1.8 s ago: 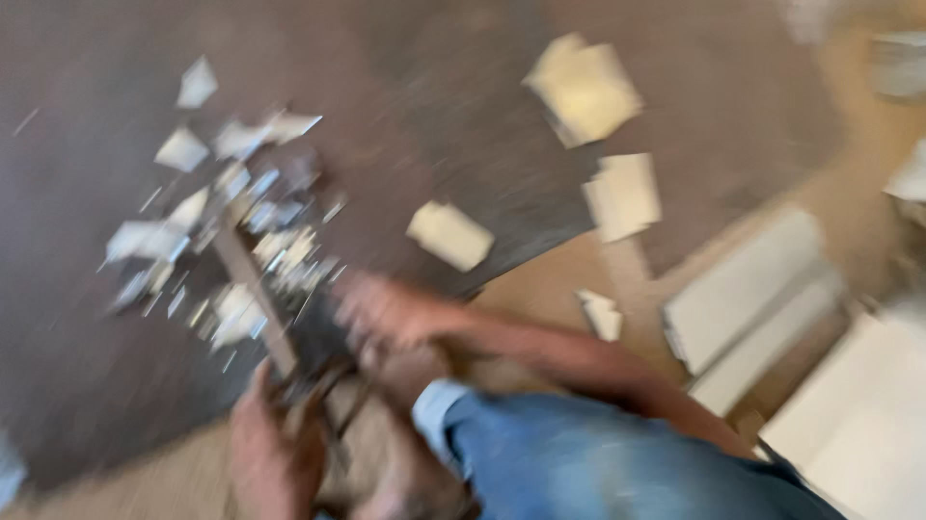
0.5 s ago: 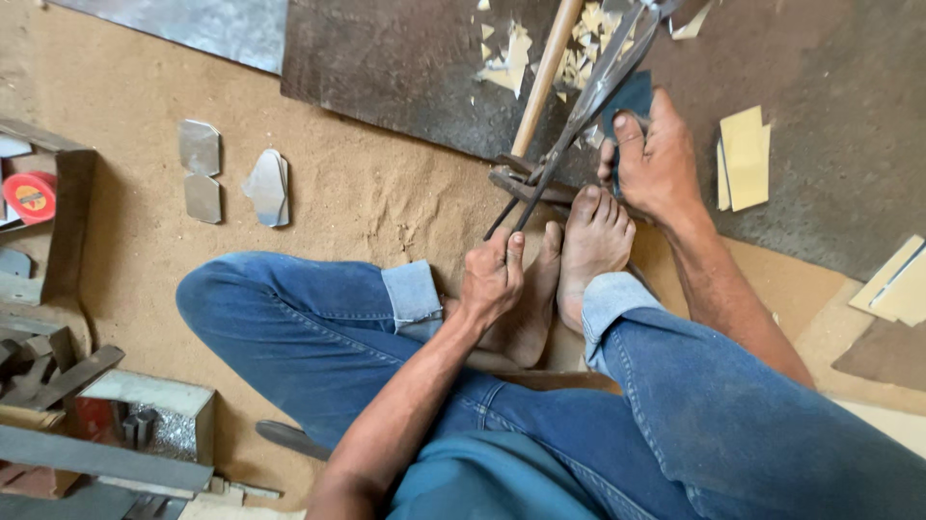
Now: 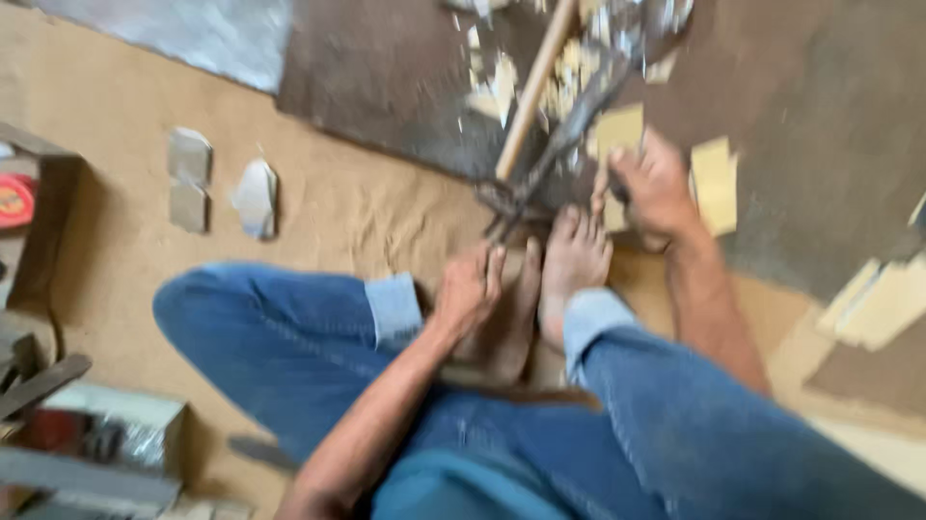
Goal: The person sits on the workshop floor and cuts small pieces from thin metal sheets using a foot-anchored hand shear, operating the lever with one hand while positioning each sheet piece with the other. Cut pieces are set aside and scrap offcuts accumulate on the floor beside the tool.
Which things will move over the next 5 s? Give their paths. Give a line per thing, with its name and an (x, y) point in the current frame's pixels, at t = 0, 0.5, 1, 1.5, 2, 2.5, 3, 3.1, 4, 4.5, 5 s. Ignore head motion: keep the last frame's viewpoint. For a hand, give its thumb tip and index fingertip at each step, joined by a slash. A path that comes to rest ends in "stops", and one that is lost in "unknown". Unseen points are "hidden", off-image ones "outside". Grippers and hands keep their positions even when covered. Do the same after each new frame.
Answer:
long-handled metal shears: (550, 159) (570, 143) (562, 154) (552, 165) (553, 164) (564, 147) (559, 178) (559, 178) (559, 178) (562, 155) (555, 159)
notched sheet metal piece: (616, 156) (600, 244) (632, 167) (607, 161) (611, 161) (615, 160) (611, 176) (587, 186) (517, 192) (624, 134) (608, 143)
left hand: (502, 245)/(496, 242) (589, 209)/(589, 196) (520, 226)/(498, 188) (505, 266)/(509, 269) (503, 253)/(497, 266) (504, 247)/(500, 245) (560, 217)/(563, 217) (515, 208)/(513, 214) (482, 196)/(478, 165) (506, 266)/(509, 273) (507, 256)/(503, 271)
right hand: (613, 152)/(607, 151) (619, 199)/(573, 218) (625, 152)/(615, 149) (599, 146)/(593, 142) (602, 141)/(600, 142) (611, 140)/(606, 134) (658, 157)/(648, 139) (644, 199)/(703, 146) (537, 231)/(554, 175) (599, 146)/(657, 103) (580, 154)/(639, 116)

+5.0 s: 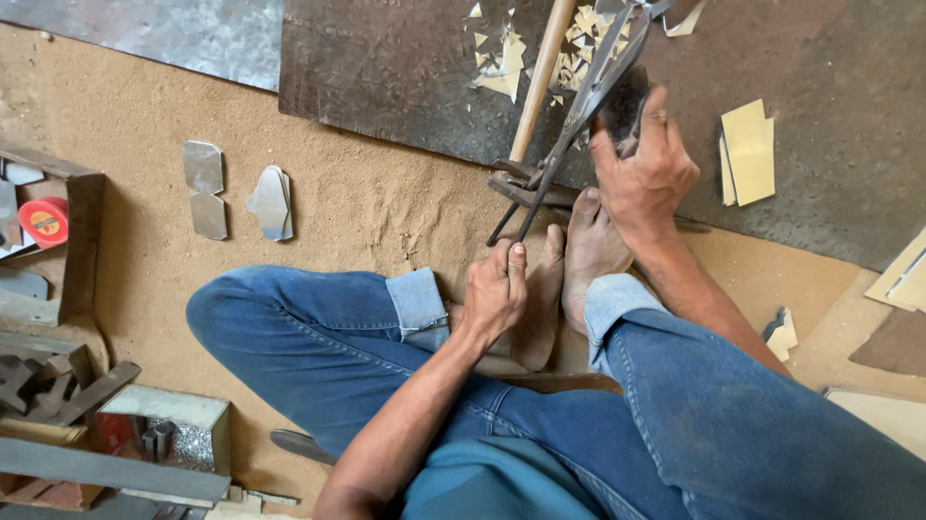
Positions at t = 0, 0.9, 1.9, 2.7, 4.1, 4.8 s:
notched sheet metal piece: (624, 116) (674, 155) (680, 112) (623, 132) (622, 190) (201, 187)
left hand: (520, 246)/(517, 261) (526, 237)/(516, 221) (526, 249)/(520, 253) (525, 254)/(527, 262) (591, 223)/(586, 191) (225, 213)/(196, 197)
right hand: (592, 130)/(658, 82) (663, 137)/(632, 134) (655, 92)/(644, 84) (620, 116)/(611, 110) (620, 162)/(618, 191) (622, 191)/(620, 181)

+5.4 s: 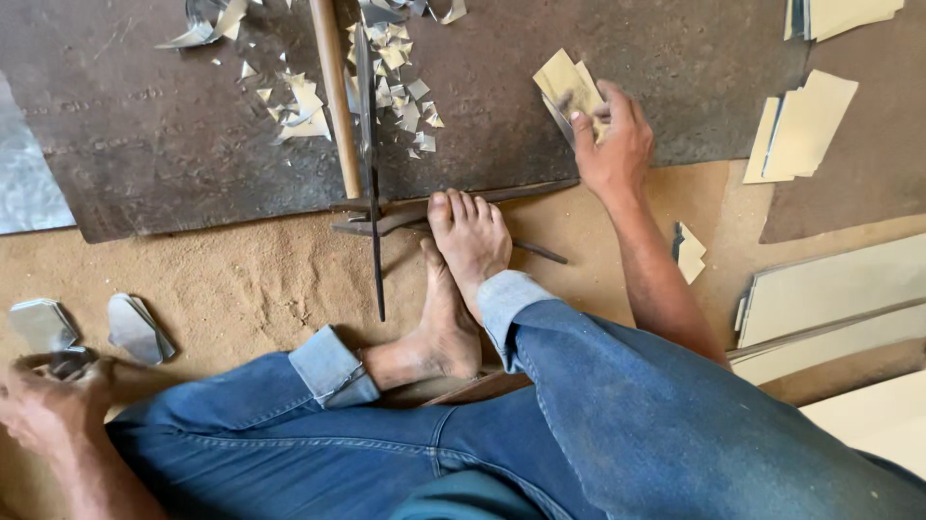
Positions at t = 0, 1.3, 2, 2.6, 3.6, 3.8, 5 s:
long-handled metal shears: (369, 159) (369, 159) (369, 159) (369, 159) (396, 160) (394, 160) (411, 160)
rectangular sheet metal piece: (570, 95) (517, 164) (450, 184) (433, 204) (349, 73) (351, 75) (341, 84)
left hand: (99, 366)/(43, 367) (507, 232)/(490, 193) (413, 237)/(379, 185) (389, 244)/(380, 189) (407, 264)/(374, 231) (409, 266)/(374, 233) (412, 263)/(393, 233)
right hand: (577, 115)/(600, 82) (541, 104)/(531, 87) (482, 167)/(480, 137) (457, 204)/(434, 178) (410, 54)/(393, 39) (418, 52)/(398, 45) (414, 60)/(397, 59)

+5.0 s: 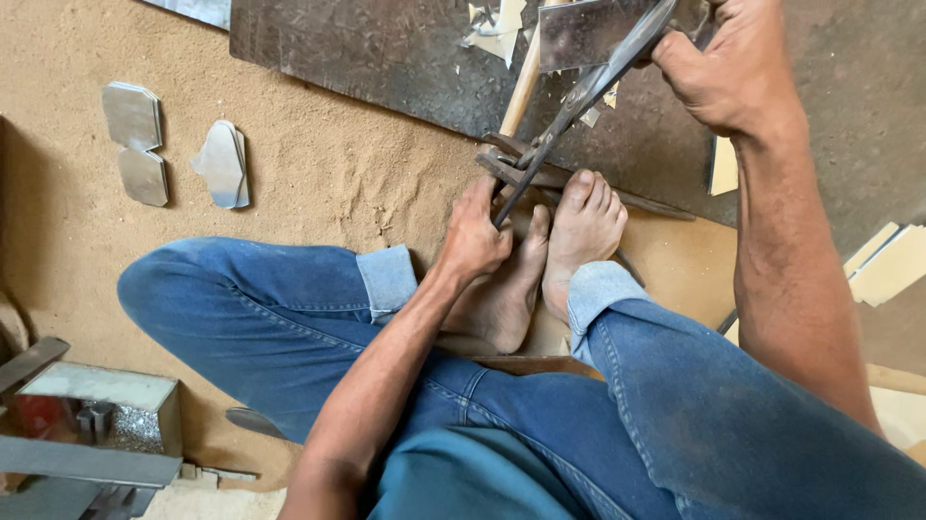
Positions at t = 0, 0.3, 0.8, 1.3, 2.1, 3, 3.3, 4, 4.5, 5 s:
long-handled metal shears: (557, 127) (556, 130) (561, 128) (561, 125) (541, 125) (591, 84) (617, 62) stops
rectangular sheet metal piece: (613, 29) (615, 29) (635, 31) (639, 26) (594, 30) (620, 37) (631, 77) (711, 91) (633, 132) (641, 180)
left hand: (502, 224)/(498, 188) (500, 215)/(495, 185) (513, 233)/(493, 177) (505, 228)/(491, 175) (494, 226)/(491, 180) (597, 74)/(586, 34) (614, 104)/(602, 81) (630, 101)/(633, 80) (579, 145)/(577, 148) (597, 210)/(592, 144)
right hand: (660, 36)/(646, 27) (653, 34)/(645, 19) (634, 62)/(663, 20) (633, 65)/(665, 43) (610, 67)/(650, 22) (631, 112)/(661, 75) (626, 149)/(675, 126) (706, 135)/(724, 107) (728, 146)/(715, 96) (756, 129)/(711, 114)

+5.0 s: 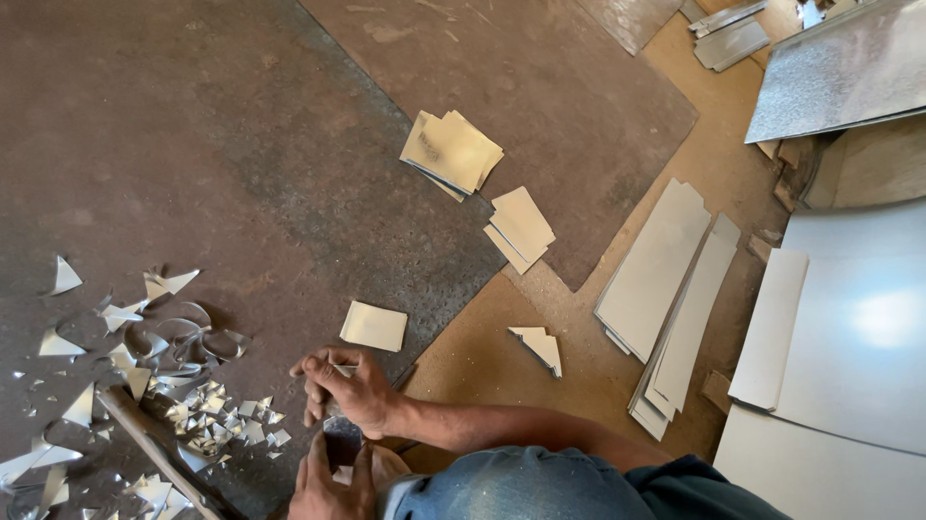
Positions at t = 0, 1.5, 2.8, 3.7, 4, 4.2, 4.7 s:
long-handled metal shears: (194, 462) (194, 462) (273, 462) (269, 460) (272, 453) (260, 464) (271, 464)
rectangular sheet metal piece: (342, 422) (283, 469) (190, 437) (208, 435) (206, 437) (192, 401) (208, 405)
left hand: (366, 449)/(314, 433) outside/(211, 501) outside outside outside outside outside
right hand: (314, 365)/(300, 379) (306, 455)/(276, 446) (214, 407)/(192, 417) (231, 412)/(201, 413) (229, 412)/(197, 417) (213, 399)/(195, 382) (235, 413)/(230, 386)

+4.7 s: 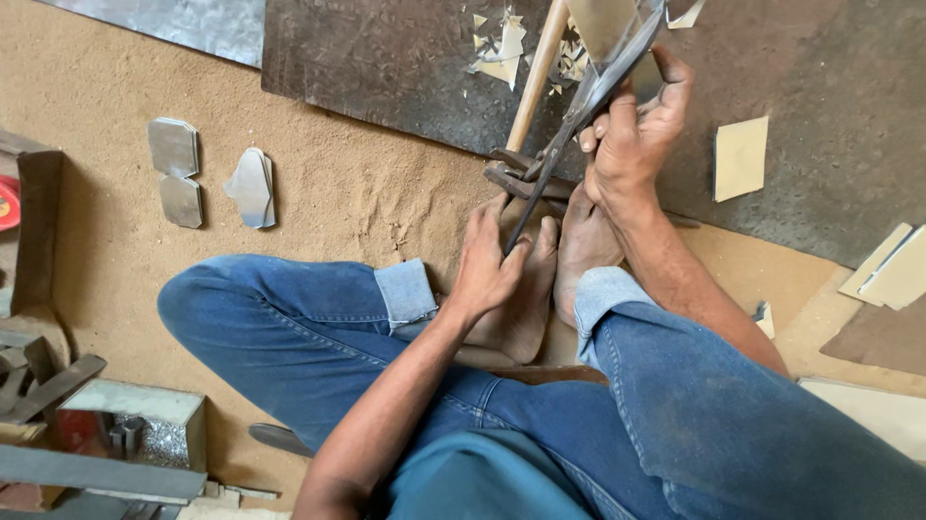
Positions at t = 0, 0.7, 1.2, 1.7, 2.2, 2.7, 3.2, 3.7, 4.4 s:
long-handled metal shears: (560, 142) (561, 137) (548, 130) (559, 114) (573, 91) (573, 91) (573, 91) (573, 91) (548, 122)
rectangular sheet metal piece: (622, 40) (610, 55) (609, 47) (671, 53) (618, 155) (737, 120) (657, 173) (595, 198) (612, 101)
left hand: (522, 241)/(498, 192) (518, 246)/(498, 191) (515, 235)/(504, 185) (649, 103)/(658, 65) (637, 186)/(643, 153) (631, 156)/(653, 114) (610, 192)/(645, 115) (551, 197)/(602, 149) (496, 239)/(501, 232)
right hand: (624, 78)/(652, 51) (611, 88)/(639, 67) (617, 60)/(637, 36) (680, 111)/(708, 63) (637, 175)/(647, 201) (748, 171)/(763, 140) (682, 187)/(671, 152) (595, 200)/(590, 189) (609, 82)/(612, 91)

